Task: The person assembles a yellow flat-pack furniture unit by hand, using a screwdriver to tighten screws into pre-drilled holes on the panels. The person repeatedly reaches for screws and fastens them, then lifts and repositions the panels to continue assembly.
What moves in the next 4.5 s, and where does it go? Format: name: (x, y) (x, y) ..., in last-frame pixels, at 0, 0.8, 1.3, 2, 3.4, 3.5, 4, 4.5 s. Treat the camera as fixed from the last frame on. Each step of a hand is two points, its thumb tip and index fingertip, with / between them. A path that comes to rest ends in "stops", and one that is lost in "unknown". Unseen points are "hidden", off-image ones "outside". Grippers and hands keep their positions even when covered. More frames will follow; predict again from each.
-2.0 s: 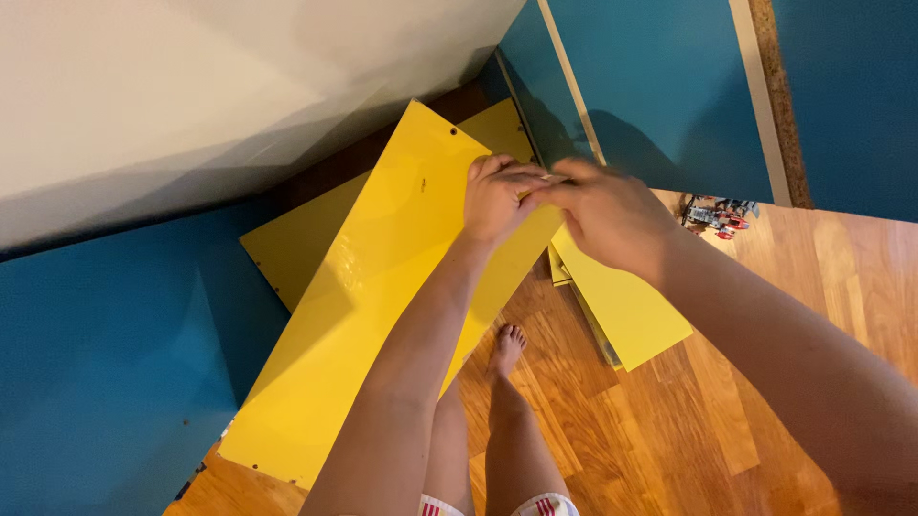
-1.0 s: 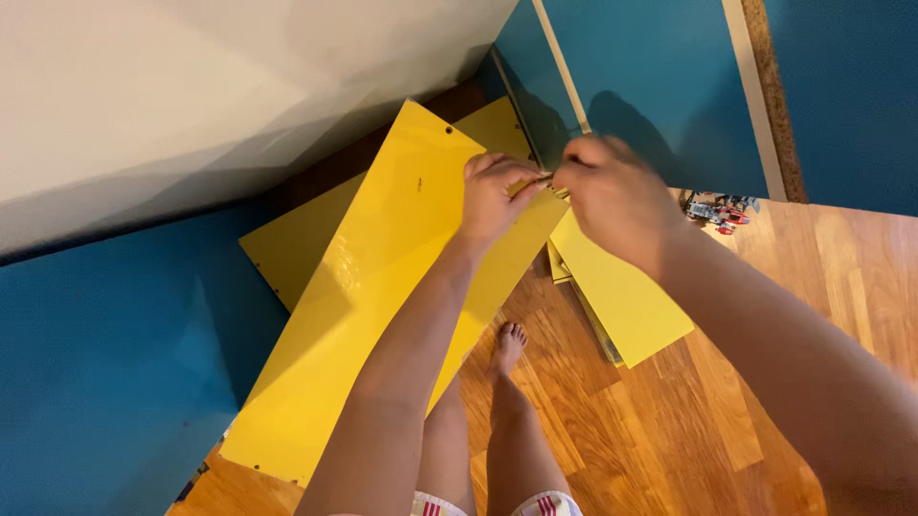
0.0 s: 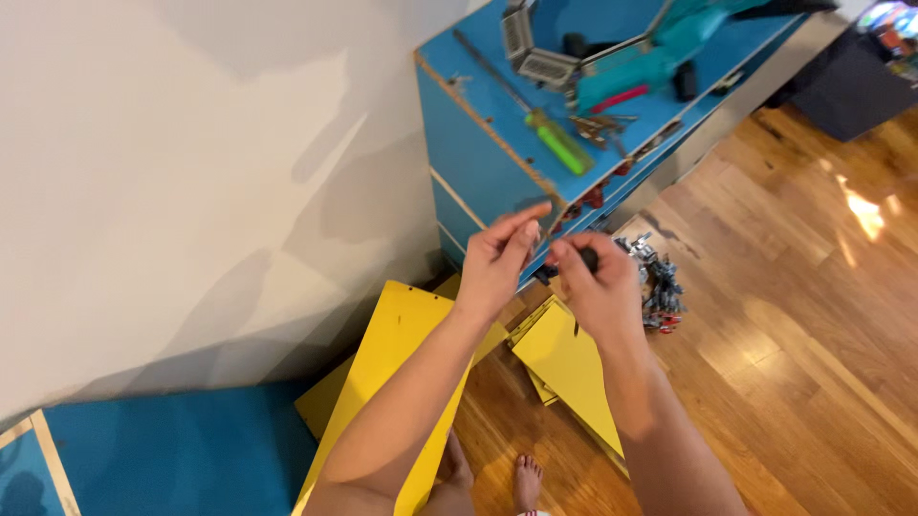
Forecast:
black screwdriver: (585, 269) (643, 236) (513, 381) (476, 381) (482, 417) (479, 418) (505, 439) (559, 467)
yellow panel with drilled holes: (384, 387) (384, 387) (410, 368) (415, 356) (437, 344) (437, 351) (456, 392) (519, 397)
left hand: (535, 227)/(547, 208) (529, 253)/(535, 255) (411, 354)/(382, 342) (385, 385)/(344, 380) outside/(416, 493) outside/(416, 494) (390, 489)/(409, 462) outside/(436, 498)
right hand: (559, 249)/(558, 258) (627, 215)/(617, 223) (489, 335)/(489, 343) (472, 337)/(464, 349) (458, 392)/(459, 390) (458, 394)/(458, 389) (490, 420)/(486, 416) (552, 439)/(545, 436)

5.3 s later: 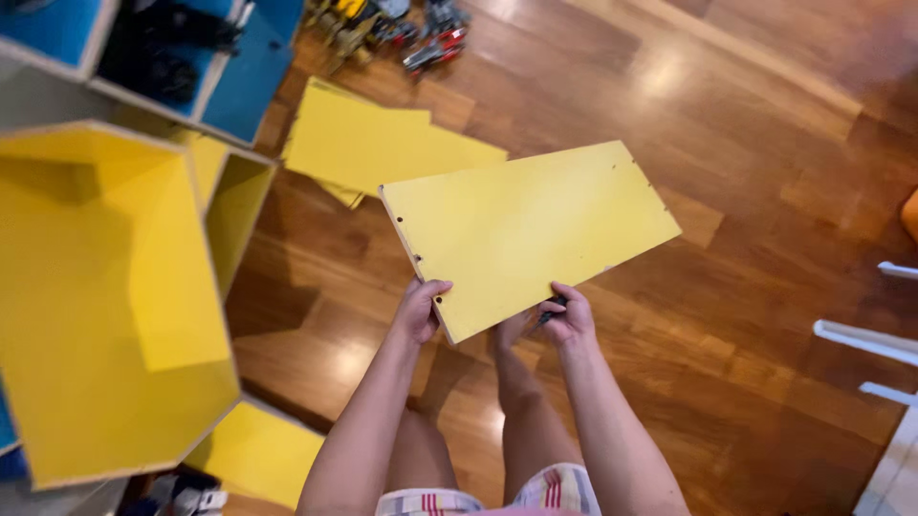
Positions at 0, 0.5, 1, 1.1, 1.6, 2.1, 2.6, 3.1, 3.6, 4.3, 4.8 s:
black screwdriver: (552, 310) (573, 192) (550, 139) (540, 132) (534, 126) (539, 87) (507, 158) (384, 236) (361, 213) (339, 194) (356, 182)
yellow panel with drilled holes: (528, 229) (571, 121) (578, 72) (575, 64) (579, 55) outside stops
open yellow cabinet frame: (100, 301) (100, 301) (100, 301) (100, 301) (100, 301) (100, 301) (100, 301) (100, 301) (100, 301) (192, 234) (171, 231)
left hand: (446, 283)/(447, 262) (496, 123)/(492, 117) (490, 73)/(485, 69) (485, 64)/(479, 56) (474, 67)/(468, 56) (523, 101)/(521, 86) (497, 172)/(497, 162) (384, 262)/(374, 254) (353, 306)/(353, 310) (317, 313)/(324, 315) (324, 324)/(329, 326)
right hand: (556, 279)/(556, 275) (576, 180)/(573, 177) (559, 124)/(555, 126) (550, 117)/(548, 119) (537, 103)/(532, 104) (542, 55)/(537, 61) (510, 130)/(504, 139) (389, 205)/(385, 209) (325, 192)/(330, 197) (308, 180)/(313, 183) (327, 168)/(329, 168)

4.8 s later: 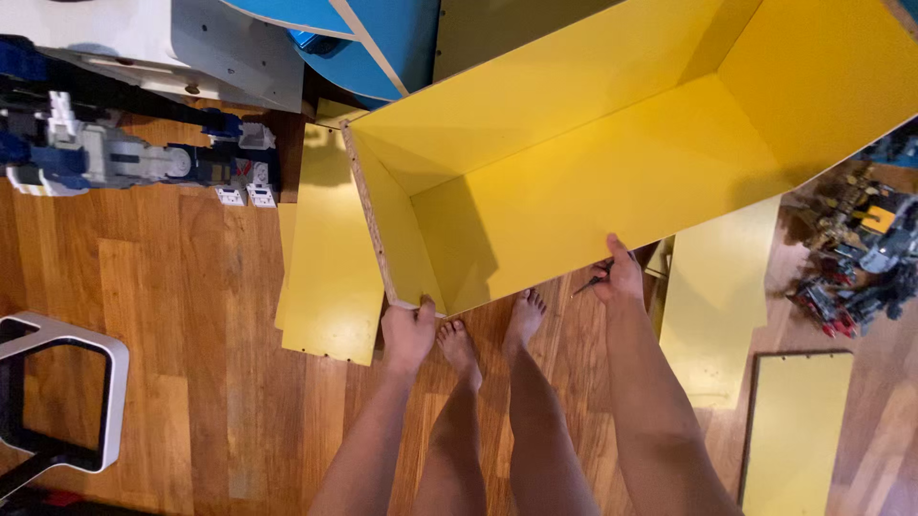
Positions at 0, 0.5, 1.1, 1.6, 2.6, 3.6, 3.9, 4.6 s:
black screwdriver: (597, 277) (622, 369) (596, 341) (597, 375) (688, 346) (744, 301) (690, 326) (673, 337)
open yellow cabinet frame: (588, 165) (660, 263) (669, 254) (661, 258) (716, 247) (766, 167) (779, 198) (760, 234)
left hand: (427, 300)/(422, 298) (437, 291)/(415, 258) (546, 336)/(561, 284) (547, 312)/(532, 305) (604, 181)/(579, 163) (577, 256)/(557, 184) (517, 292)/(475, 238) (479, 293)/(451, 252)
right hand: (611, 238)/(610, 237) (643, 328)/(641, 331) (618, 301)/(616, 304) (629, 313)/(610, 314) (762, 313)/(737, 313) (812, 260)/(786, 257) (738, 279)/(715, 290) (722, 294)/(700, 289)

